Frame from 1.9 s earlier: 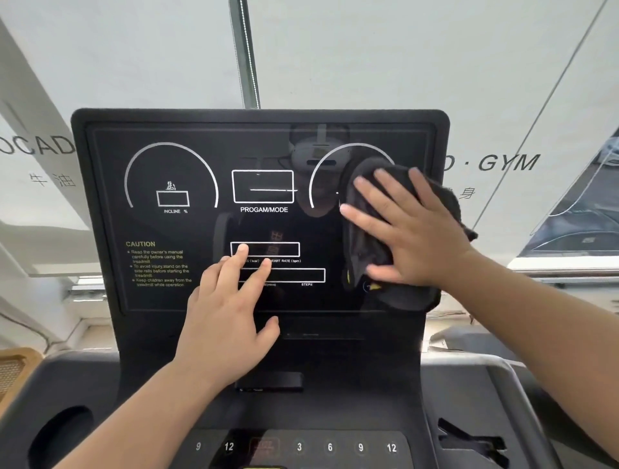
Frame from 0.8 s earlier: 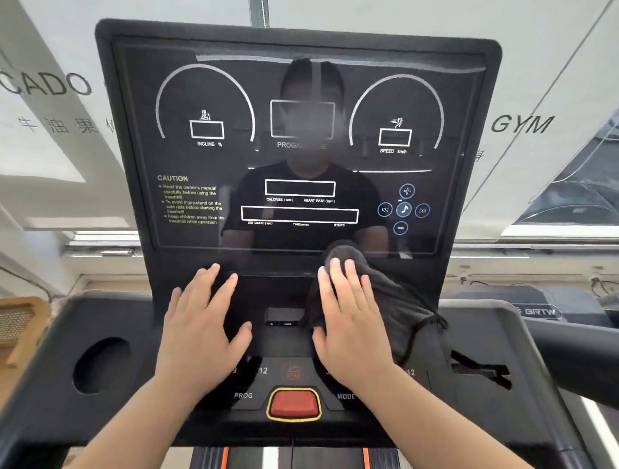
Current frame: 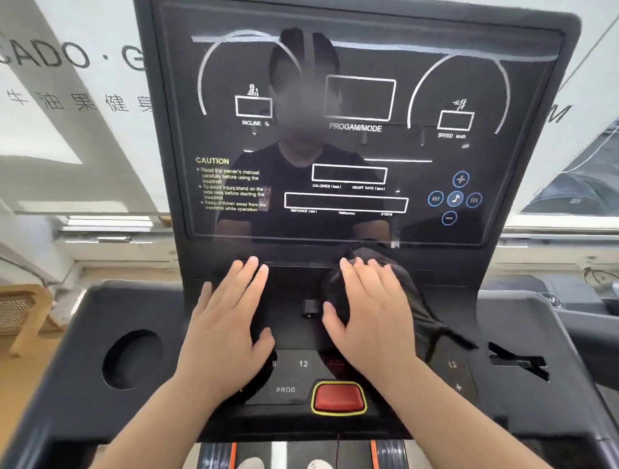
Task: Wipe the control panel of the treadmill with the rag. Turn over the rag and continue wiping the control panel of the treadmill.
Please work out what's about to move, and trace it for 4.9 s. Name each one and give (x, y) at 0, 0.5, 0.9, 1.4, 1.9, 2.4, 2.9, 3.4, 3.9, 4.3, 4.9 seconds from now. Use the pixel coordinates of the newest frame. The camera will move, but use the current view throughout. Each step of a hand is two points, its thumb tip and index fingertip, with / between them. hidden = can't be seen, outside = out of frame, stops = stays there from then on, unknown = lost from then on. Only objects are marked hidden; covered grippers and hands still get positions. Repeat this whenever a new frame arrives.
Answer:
yellow and dark gray rag: (387, 305) (301, 307) (304, 311) (257, 328) (206, 355) (134, 319) (198, 324) (230, 408) (251, 382) (223, 351) (246, 359)
left hand: (265, 330)/(261, 267) (231, 328)/(223, 270) (200, 334)/(200, 273) (190, 348)/(193, 294) (181, 312)/(176, 319) (148, 278)/(141, 281) (156, 256)/(142, 263) outside/(175, 453) (185, 378)/(196, 357) (142, 355)/(148, 327) (144, 345)/(150, 314)
right hand: (333, 303)/(349, 264) (303, 297)/(317, 260) (279, 294)/(302, 260) (269, 328)/(270, 288) (229, 327)/(231, 283) (173, 301)/(160, 279) (255, 280)/(272, 272) (273, 441)/(284, 415) (195, 396)/(256, 328) (161, 361)/(195, 297) (180, 354)/(233, 295)

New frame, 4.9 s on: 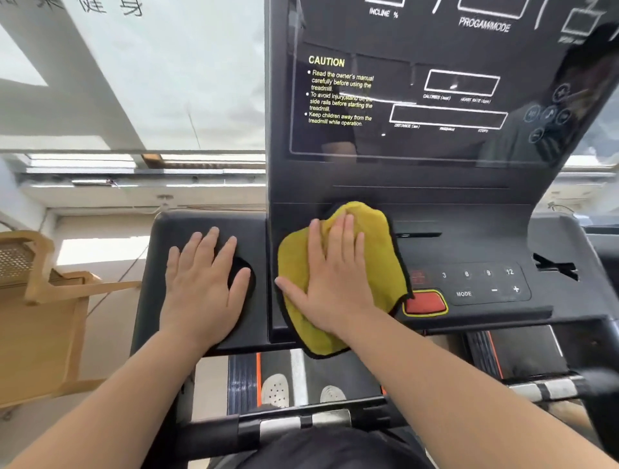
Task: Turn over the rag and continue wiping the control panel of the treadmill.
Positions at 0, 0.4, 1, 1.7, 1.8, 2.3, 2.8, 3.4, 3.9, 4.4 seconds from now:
yellow and dark gray rag: (342, 276) (386, 291) (367, 296) (499, 280) (480, 282) (521, 263) (528, 267) (524, 255) (516, 223) (543, 155)
left hand: (242, 268)/(229, 242) (281, 280)/(274, 249) (298, 283)/(284, 248) (398, 279)/(378, 250) (408, 280)/(386, 250) (433, 278)/(406, 243) (430, 276)/(404, 245) (434, 279)/(414, 239) (471, 216)/(466, 170) (475, 156)/(479, 101)
right hand: (279, 275)/(316, 219) (334, 310)/(361, 255) (300, 304)/(326, 251) (447, 257)/(485, 228) (430, 283)/(447, 242) (472, 246)/(511, 206) (479, 260)/(511, 211) (485, 258)/(509, 204) (469, 236)/(512, 164) (502, 163)/(528, 102)

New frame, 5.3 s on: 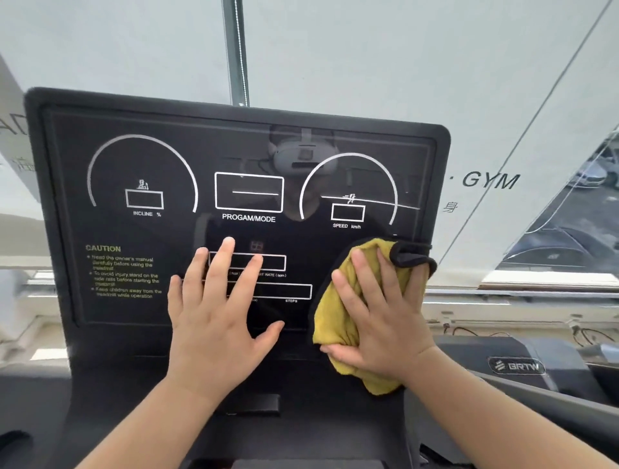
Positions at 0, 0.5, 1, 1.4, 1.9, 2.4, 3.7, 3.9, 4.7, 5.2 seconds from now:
yellow and dark gray rag: (368, 309) (374, 209) (358, 305) (362, 197) (335, 276) (315, 216) (368, 254) (358, 205) (299, 240) (160, 224)
left hand: (276, 331)/(250, 262) (269, 334)/(252, 265) (271, 332)/(253, 267) (258, 327)/(238, 265) (251, 327)/(226, 269) (220, 320)/(187, 265) (201, 316)/(191, 269) (197, 320)/(185, 266) (102, 308)/(84, 247) (52, 325)/(57, 260)
right hand: (325, 342)/(336, 266) (306, 242)/(339, 148) (294, 335)/(303, 255) (288, 227)/(314, 131) (274, 299)/(308, 215) (249, 257)/(279, 148) (300, 274)/(328, 188) (271, 220)/(330, 125) (236, 243)/(278, 162) (92, 230)/(133, 146)

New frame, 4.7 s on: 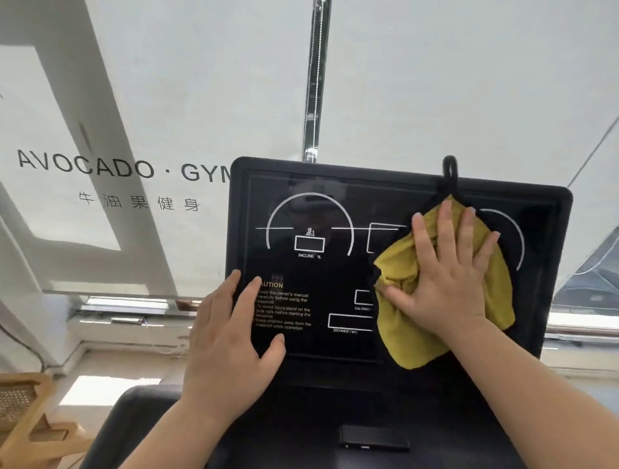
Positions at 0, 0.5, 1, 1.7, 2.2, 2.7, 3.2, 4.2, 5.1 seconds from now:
yellow and dark gray rag: (442, 282) (321, 265) (384, 237) (400, 317) (293, 311) (378, 384) (299, 389) (314, 404) outside
left hand: (281, 337)/(257, 283) (250, 351)/(247, 294) (247, 344)/(243, 318) (216, 328)/(232, 299) (194, 353)/(210, 324) (226, 383)/(224, 342) (223, 394)/(232, 360) (265, 431)/(226, 372) outside
right hand: (377, 282)/(416, 214) (261, 268)/(299, 200) (320, 228)/(385, 167) (353, 313)/(374, 253) (236, 329)/(271, 257) (339, 391)/(344, 332) (261, 392)/(254, 339) (272, 423)/(271, 354) outside/(460, 461)

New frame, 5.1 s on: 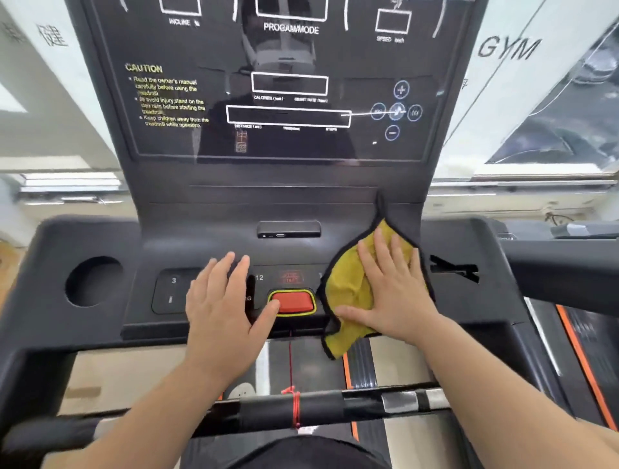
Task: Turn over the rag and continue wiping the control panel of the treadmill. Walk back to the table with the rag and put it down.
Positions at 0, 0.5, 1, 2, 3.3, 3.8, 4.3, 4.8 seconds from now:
yellow and dark gray rag: (372, 285) (364, 312) (359, 319) outside hidden hidden hidden hidden
left hand: (272, 301)/(244, 263) (312, 327)/(307, 311) (329, 300)/(328, 302) outside unknown
right hand: (339, 307)/(361, 239) (344, 347)/(358, 283) (381, 306)/(405, 308) outside unknown

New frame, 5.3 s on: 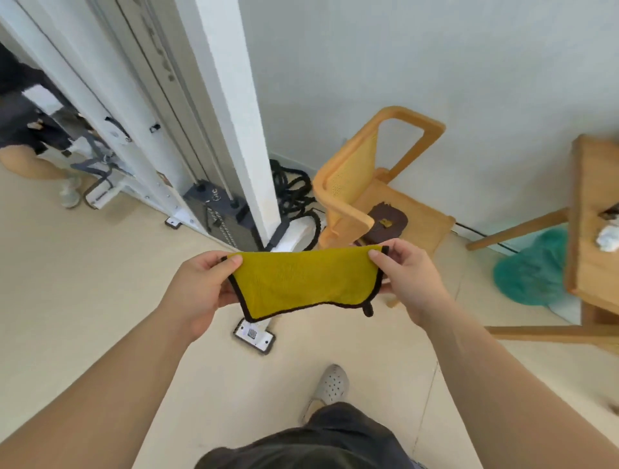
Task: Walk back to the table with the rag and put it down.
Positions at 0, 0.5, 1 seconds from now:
yellow and dark gray rag: (305, 280) (482, 215) (603, 189)
left hand: (237, 260)/(246, 261) (458, 187)/(461, 188) outside
right hand: (373, 252)/(370, 256) (528, 206)/(525, 214) outside/(613, 177)

